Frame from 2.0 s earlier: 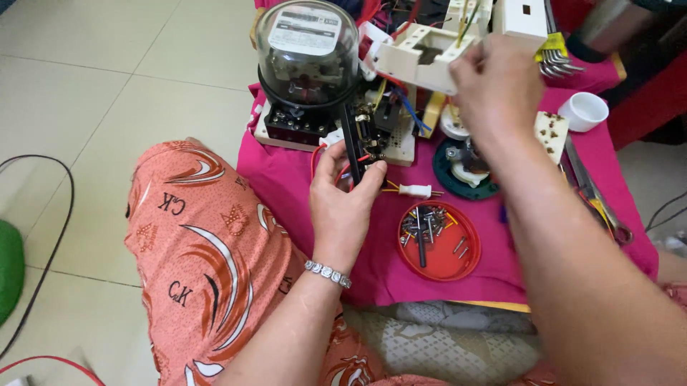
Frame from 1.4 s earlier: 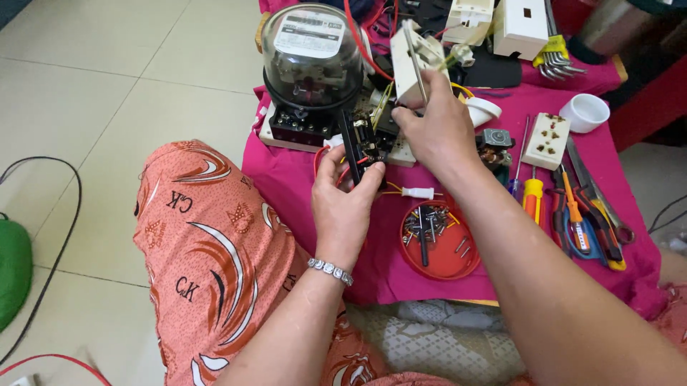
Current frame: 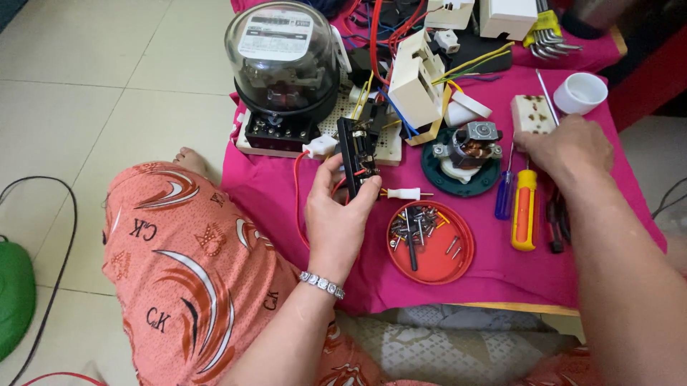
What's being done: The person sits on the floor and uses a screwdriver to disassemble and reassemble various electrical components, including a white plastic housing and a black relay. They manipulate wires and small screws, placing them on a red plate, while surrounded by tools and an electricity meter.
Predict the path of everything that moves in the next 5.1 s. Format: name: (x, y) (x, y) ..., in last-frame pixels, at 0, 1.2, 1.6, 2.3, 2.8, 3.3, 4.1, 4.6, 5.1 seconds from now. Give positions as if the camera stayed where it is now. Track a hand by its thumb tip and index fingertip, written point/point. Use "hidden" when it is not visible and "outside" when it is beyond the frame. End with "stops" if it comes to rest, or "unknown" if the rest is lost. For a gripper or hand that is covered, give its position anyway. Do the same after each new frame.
black relay switch block: (357, 154) (372, 158) (373, 163) (381, 174) (374, 172) (385, 166) (392, 168) (394, 168) (399, 169)
long red-handled screwdriver: (557, 121) (646, 191) (665, 190) (498, 291) (507, 291) (499, 311) (496, 309) stops
cream socket block with brass terminals: (532, 118) (507, 124) stops
small white plastic cup: (581, 93) (626, 181) (639, 188) stops
left hand: (374, 182)/(350, 158) (388, 195)/(358, 163) (382, 200)/(364, 171) (381, 210)/(377, 184) (376, 202)/(371, 176) (379, 200)/(378, 177) (374, 196)/(380, 176) (375, 196)/(379, 174) (379, 197)/(385, 177)
right hand: (517, 135)/(564, 140) (619, 200)/(634, 201) (631, 205)/(661, 185) (477, 297)/(466, 270) (512, 289)/(487, 260) (504, 327)/(478, 283) (501, 330)/(477, 284) (519, 322)/(472, 295) (511, 309)/(499, 342)

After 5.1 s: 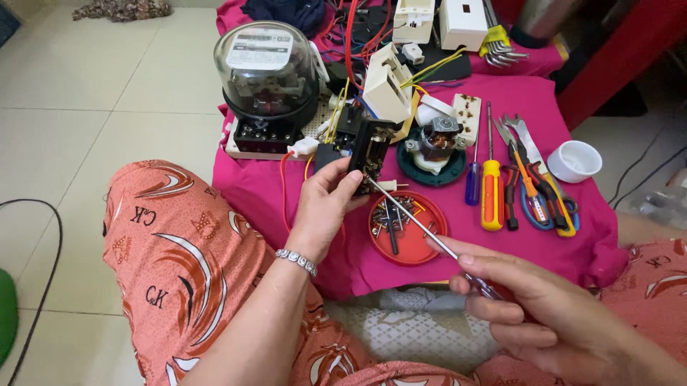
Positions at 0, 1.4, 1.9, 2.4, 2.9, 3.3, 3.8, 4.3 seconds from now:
black relay switch block: (372, 151) (374, 162) (372, 164) (376, 162) (373, 162) (376, 168) (379, 175) (379, 178)
long red-handled screwdriver: (456, 257) (461, 272) (474, 261) (464, 255) (448, 242) (447, 207) (413, 194) (407, 200)
left hand: (356, 176)/(361, 161) (358, 184)/(363, 172) (357, 186)/(363, 173) (359, 188)/(366, 174) (359, 188)/(365, 174) (366, 192)/(370, 179) (376, 197)/(373, 179) (373, 193)/(376, 185)
right hand: (471, 257)/(463, 286) (454, 283)/(432, 249) (477, 283)/(462, 251) (464, 269)/(452, 267) (444, 251)/(442, 247) (426, 214)/(415, 209) (387, 199)/(390, 190) (385, 202)/(386, 192)

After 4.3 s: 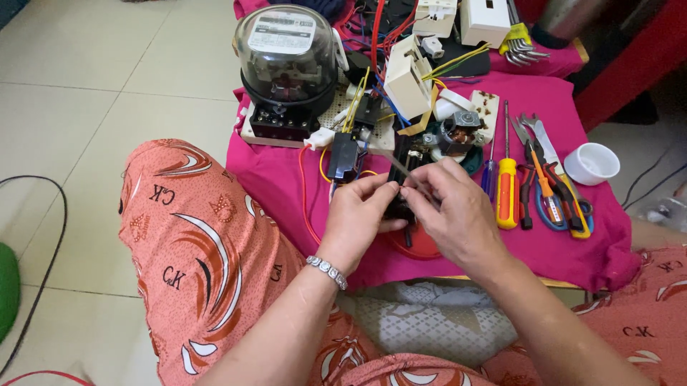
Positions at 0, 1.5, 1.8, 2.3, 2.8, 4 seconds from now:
black relay switch block: (400, 172) (405, 168) (403, 157) (401, 156) (413, 164) (407, 166)
long red-handled screwdriver: (429, 195) (435, 168) (458, 201) (435, 194) (461, 163) (448, 187)
left hand: (394, 186)/(397, 179) (391, 189)/(391, 177) (386, 179)/(386, 168) (382, 179)/(381, 169) (393, 186)/(394, 176) (389, 184)/(390, 175)
right hand: (406, 196)/(408, 185) (419, 188)/(420, 189) (420, 174)/(414, 186) (417, 196)/(416, 187) (432, 162)/(437, 169) (421, 204)/(418, 205)

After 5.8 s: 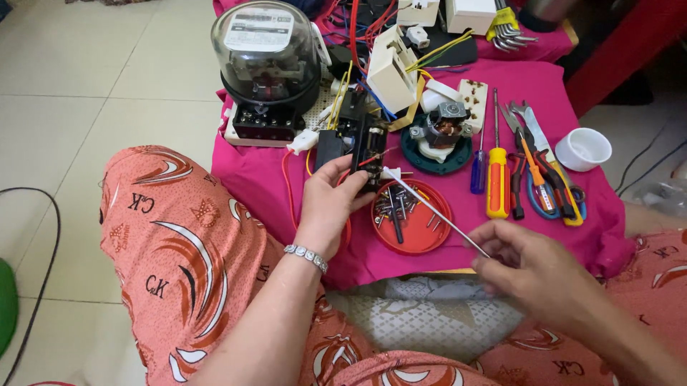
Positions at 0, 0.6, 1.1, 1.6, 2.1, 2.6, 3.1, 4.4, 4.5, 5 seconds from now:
right hand: (477, 266)/(463, 253) (471, 277)/(460, 251) (470, 273)/(459, 250) (468, 275)/(465, 251) (471, 264)/(465, 243) (472, 260)/(465, 263) (480, 249)/(470, 277) (486, 244)/(471, 275) (472, 251)/(467, 252) (471, 260)/(467, 252)

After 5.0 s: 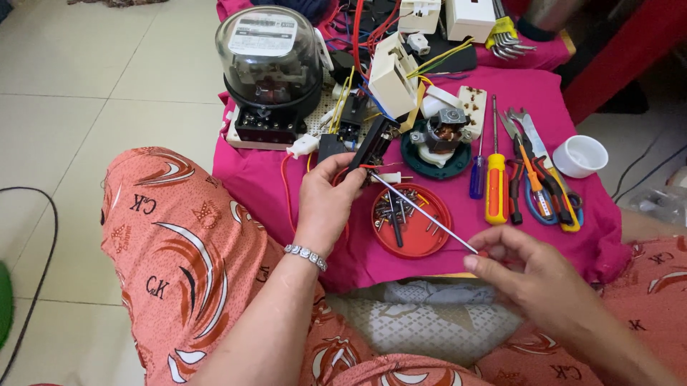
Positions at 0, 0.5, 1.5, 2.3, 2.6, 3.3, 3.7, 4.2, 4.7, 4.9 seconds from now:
black relay switch block: (372, 147) (365, 143) (367, 144) (374, 137) (374, 137) (363, 146) (373, 148) (381, 154) (364, 154) (385, 154)
long red-handled screwdriver: (472, 250) (469, 248) (469, 244) (463, 255) (466, 254) (459, 238) (452, 262) (458, 237) (457, 215) (435, 187)
left hand: (359, 175)/(362, 161) (354, 172)/(356, 158) (352, 168)/(355, 154) (352, 163)/(357, 150) (353, 163)/(358, 150) (349, 170)/(349, 158) (356, 172)/(359, 160) (366, 180)/(367, 167) (357, 168)/(357, 160) (375, 176)/(372, 164)
right hand: (471, 264)/(467, 256) (471, 259)/(456, 255) (477, 252)/(458, 252) (488, 246)/(438, 243) (486, 248)/(439, 246) (469, 268)/(455, 243) (455, 248)/(429, 265) (448, 230)/(438, 228) (437, 212)/(432, 211) (410, 182)/(411, 184)

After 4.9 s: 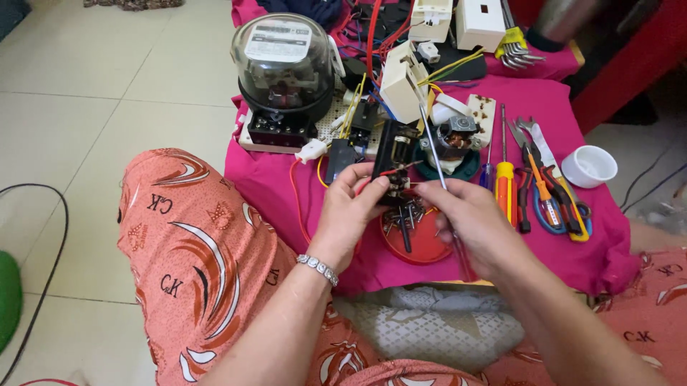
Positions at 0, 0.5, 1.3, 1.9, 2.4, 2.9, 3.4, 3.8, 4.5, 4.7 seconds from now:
black relay switch block: (396, 159) (399, 157) (406, 166) (402, 187) (379, 165) (391, 166) (385, 160) (383, 156) (388, 154) (390, 153)
long red-handled screwdriver: (445, 193) (433, 187) (440, 192) (425, 194) (430, 195) (429, 190) (444, 188) (425, 183) (430, 195) (438, 188)
left hand: (385, 181)/(383, 169) (388, 183)/(383, 169) (393, 187)/(392, 176) (391, 197)/(389, 190) (367, 175)/(366, 169) (379, 185)/(380, 174) (369, 178)/(369, 167) (364, 174)/(364, 163) (370, 174)/(370, 162) (372, 174)/(374, 162)
right hand: (421, 187)/(421, 189) (405, 188)/(408, 189) (418, 197)/(415, 196) (416, 205)/(417, 198) (410, 209)/(411, 202) (407, 199)/(411, 193) (420, 182)/(416, 196) (402, 179)/(399, 192) (408, 183)/(398, 199) (415, 185)/(411, 207)

